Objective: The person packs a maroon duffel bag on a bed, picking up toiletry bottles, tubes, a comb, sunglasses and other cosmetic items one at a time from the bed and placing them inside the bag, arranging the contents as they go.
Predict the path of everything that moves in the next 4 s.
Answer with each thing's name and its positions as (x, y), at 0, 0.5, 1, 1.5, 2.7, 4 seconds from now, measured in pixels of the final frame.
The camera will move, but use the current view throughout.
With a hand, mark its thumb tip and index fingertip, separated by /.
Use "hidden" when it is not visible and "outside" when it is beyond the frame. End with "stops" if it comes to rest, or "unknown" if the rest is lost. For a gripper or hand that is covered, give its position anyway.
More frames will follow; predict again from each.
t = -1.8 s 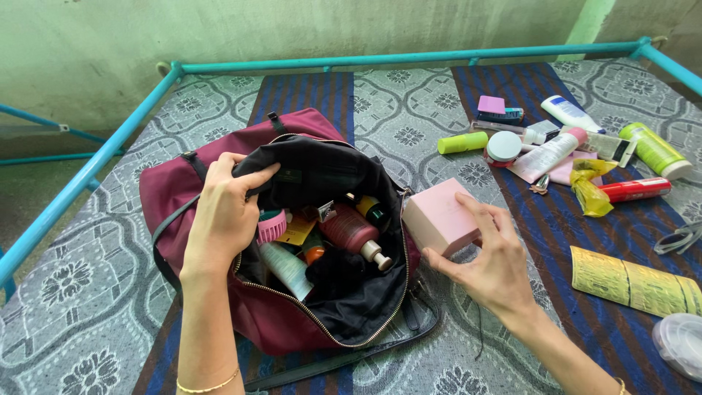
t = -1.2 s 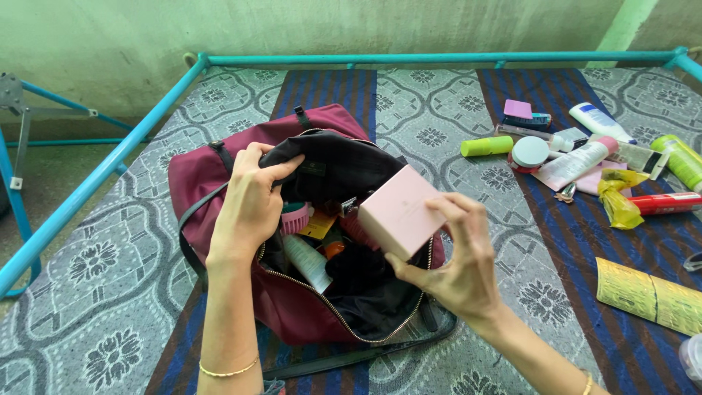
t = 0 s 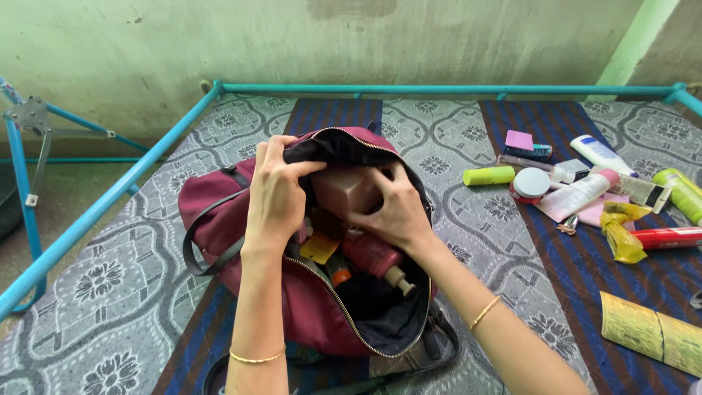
maroon duffel bag: (313, 244) (316, 240) (305, 237) (291, 225) stops
pink box: (349, 189) (327, 206) (333, 205) stops
green bottle with white cap: (680, 193) (680, 193) (680, 193) (680, 193) (680, 193) (631, 210)
small lime green stick: (489, 176) (489, 176) (489, 176) (489, 176) (462, 203) (447, 229)
red jar with white lid: (531, 185) (531, 185) (531, 185) (531, 185) (512, 242) (500, 255)
clear spray bottle: (531, 166) (531, 166) (531, 166) (531, 166) (555, 231) (554, 261)
pink comb: (519, 139) (519, 139) (519, 139) (519, 139) (546, 190) (534, 210)
white lotion bottle with blue cap: (602, 155) (602, 155) (602, 155) (602, 155) (598, 202) (601, 234)
pink and white tube: (579, 194) (579, 194) (579, 194) (609, 188) (573, 263) (569, 308)
pink soft packet: (598, 211) (598, 211) (598, 211) (598, 211) (604, 295) (605, 344)
beige tube: (642, 192) (642, 192) (642, 192) (642, 192) (623, 238) (636, 295)
red bottle: (667, 238) (667, 238) (667, 238) (667, 238) outside outside
yellow plastic bag: (623, 232) (623, 232) (623, 232) (623, 232) (669, 308) (700, 391)
small square compact case: (573, 168) (573, 168) (573, 168) (573, 168) (583, 216) (571, 241)
left hand: (293, 181)/(323, 160) (287, 173)/(308, 140) (311, 182)/(330, 152) (448, 212)/(451, 175) (548, 218)/(548, 198) (511, 252)/(509, 198)
right hand: (345, 215)/(358, 164) (340, 220)/(345, 180) (385, 185)/(385, 179) (543, 197)/(555, 185) (588, 255)/(579, 226) (628, 229)/(670, 208)

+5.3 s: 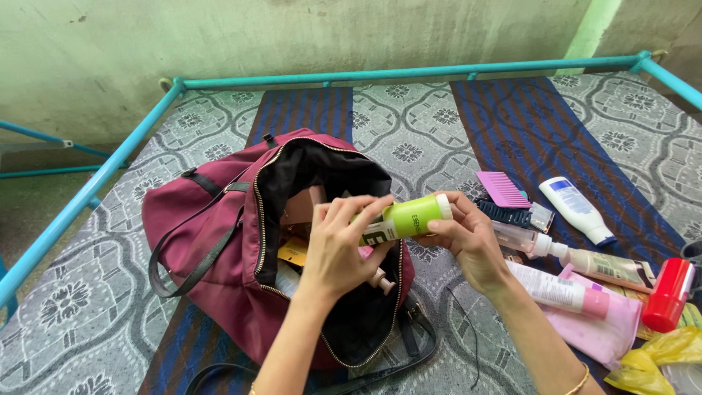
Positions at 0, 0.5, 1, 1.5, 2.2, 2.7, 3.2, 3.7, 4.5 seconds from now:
maroon duffel bag: (280, 247) (280, 247) (281, 234) (285, 232) (280, 238) stops
green bottle with white cap: (404, 219) (334, 236) (269, 238) (248, 231) (246, 249) stops
small lime green stick: (412, 217) (412, 217) (412, 217) (412, 217) (412, 217) (412, 217) (412, 221) (422, 177) (288, 234)
left hand: (392, 244)/(391, 200) (275, 254)/(274, 207) (203, 231)/(229, 172) (206, 237)/(226, 173) (233, 252)/(263, 196) (230, 252)/(268, 198) (232, 250)/(266, 195) (229, 250)/(265, 191) (228, 253)/(261, 190)
right hand: (433, 221)/(426, 199) (361, 264)/(369, 224) (295, 267)/(303, 227) (270, 252)/(265, 219) (353, 244)/(341, 221) (424, 227)/(431, 203) (417, 238)/(427, 219) (428, 208)/(446, 183) (311, 257)/(320, 230)

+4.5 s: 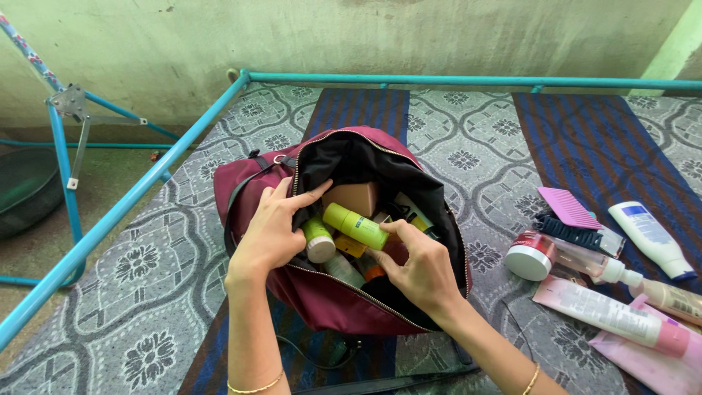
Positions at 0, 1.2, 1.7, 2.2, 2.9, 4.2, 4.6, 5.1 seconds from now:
red jar with white lid: (531, 256) (531, 256) (531, 256) (526, 257) (524, 251) (419, 220) (413, 215) (411, 204)
right hand: (370, 251)/(383, 226) (371, 251)/(356, 220) (494, 209)/(507, 183) (523, 269)/(530, 229) (528, 250)/(543, 224) (430, 214)/(428, 200) (410, 237)/(421, 197) (409, 226)/(423, 191)

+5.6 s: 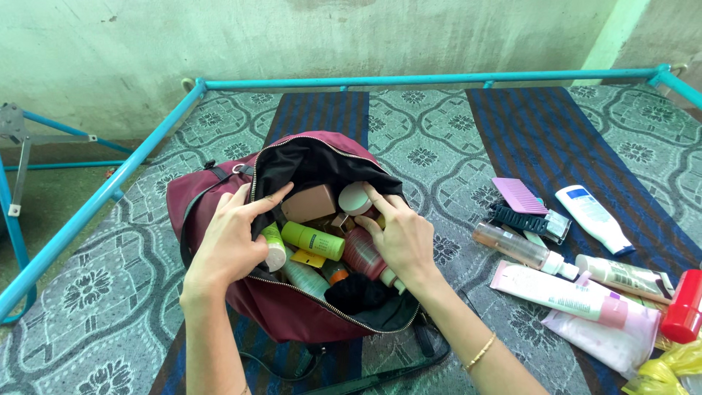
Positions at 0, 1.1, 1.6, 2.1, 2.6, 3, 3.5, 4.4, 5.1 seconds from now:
clear spray bottle: (523, 249) (513, 245) (502, 241) (491, 220) (479, 207) (405, 213) (333, 252) (331, 273) (330, 276)
left hand: (257, 241)/(293, 183) (260, 240)/(293, 186) (259, 240)/(292, 186) (261, 242)/(294, 186) (261, 243)/(294, 185) (256, 255)/(290, 188) (252, 275)/(287, 191) (271, 271)/(295, 198) (281, 266)/(299, 202)
right hand: (359, 223)/(367, 184) (537, 273)/(540, 249) (517, 265)/(525, 242) (498, 225)/(510, 210) (491, 190)/(498, 172) (441, 196)/(444, 177) (369, 239)/(368, 221) (358, 263)/(368, 234) (481, 214)/(491, 188)

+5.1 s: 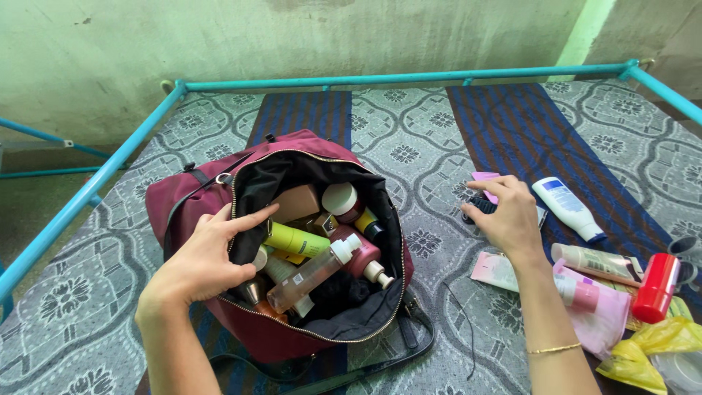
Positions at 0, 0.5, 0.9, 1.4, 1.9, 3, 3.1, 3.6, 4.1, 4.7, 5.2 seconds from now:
dark blue hair claw clip: (483, 205) (489, 209) (482, 200) (479, 170) (379, 190) (322, 238) stops
bunch of keys: hidden hidden (476, 224) (476, 224) (476, 224) (476, 224) (476, 224) (476, 224) (476, 224) (465, 213) (460, 194)
left hand: (263, 267)/(280, 202) (266, 267)/(279, 205) (267, 267)/(281, 204) (265, 267)/(279, 203) (259, 267)/(278, 201) (258, 266)/(278, 198) (261, 266)/(277, 200) (261, 266)/(277, 201) (262, 267)/(278, 203) (265, 262)/(280, 205) (257, 231)/(232, 178)
right hand: (461, 208)/(469, 182) (477, 223)/(480, 202) (477, 207)/(495, 186) (497, 181)/(499, 167) (400, 200)/(398, 188) (340, 237)/(344, 216) (339, 237)/(344, 212) (439, 207)/(444, 192) (464, 218)/(482, 213) (464, 214)/(476, 213) (486, 177)/(477, 177)

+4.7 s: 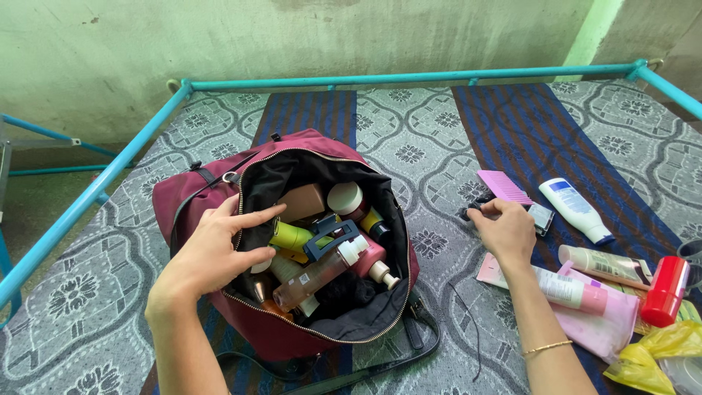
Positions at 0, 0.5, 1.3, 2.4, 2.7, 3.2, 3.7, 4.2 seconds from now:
bunch of keys: (472, 213) (467, 193) (328, 223) (305, 189) (334, 174) (350, 168) (315, 195) (291, 202)
left hand: (271, 260)/(287, 204) (264, 229)/(239, 177) (255, 227)/(245, 204) (223, 228)/(234, 209) (221, 227)/(232, 209) (224, 226)/(230, 185) (279, 203)/(283, 190) (271, 190)/(276, 176)
right hand: (470, 214)/(482, 213) (492, 177)/(484, 177) (332, 226)/(329, 224) (308, 202)/(313, 191) (333, 184)/(340, 178) (369, 174)/(379, 162) (340, 201)/(331, 187) (317, 198)/(311, 184)

